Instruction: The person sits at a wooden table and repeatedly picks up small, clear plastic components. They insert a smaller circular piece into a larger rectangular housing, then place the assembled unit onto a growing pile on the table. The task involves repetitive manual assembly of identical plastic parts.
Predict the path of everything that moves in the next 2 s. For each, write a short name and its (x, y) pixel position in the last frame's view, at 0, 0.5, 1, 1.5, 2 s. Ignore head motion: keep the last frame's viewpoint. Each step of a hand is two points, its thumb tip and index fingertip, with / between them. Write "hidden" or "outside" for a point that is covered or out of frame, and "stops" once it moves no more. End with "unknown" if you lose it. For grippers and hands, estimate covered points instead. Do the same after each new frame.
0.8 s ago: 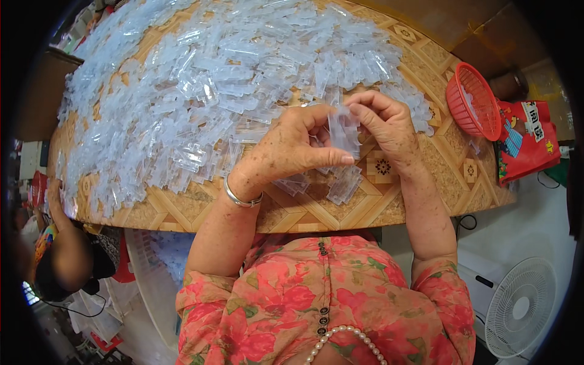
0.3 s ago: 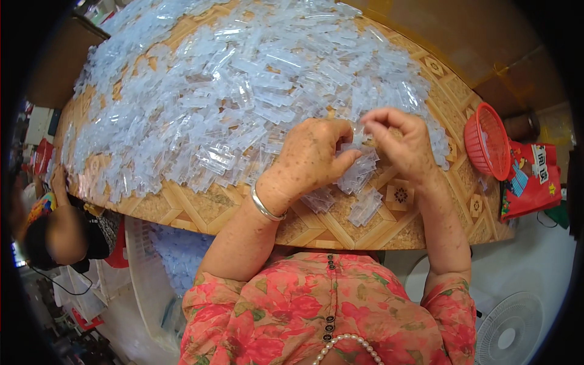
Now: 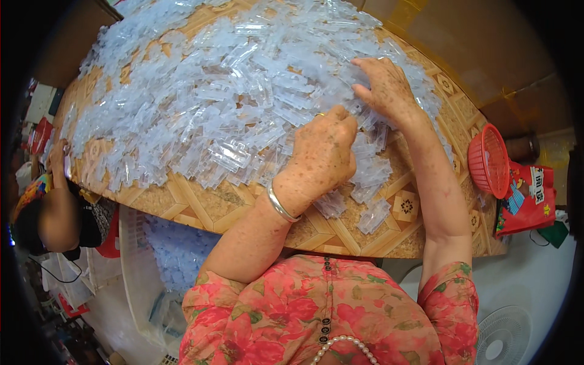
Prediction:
clear rectangular plastic piece: hidden (380, 101) (370, 121) hidden hidden
clear rectangular plastic piece: hidden hidden hidden (340, 81) (370, 108)
left hand: (341, 143)/(345, 141) (360, 123)/(349, 104) (352, 126)/(348, 120) (358, 142)/(344, 133) (362, 116)/(363, 104)
right hand: (359, 84)/(356, 65) (366, 113)/(368, 96) (376, 107)/(372, 92) (344, 91)/(336, 73) (382, 116)/(368, 79)

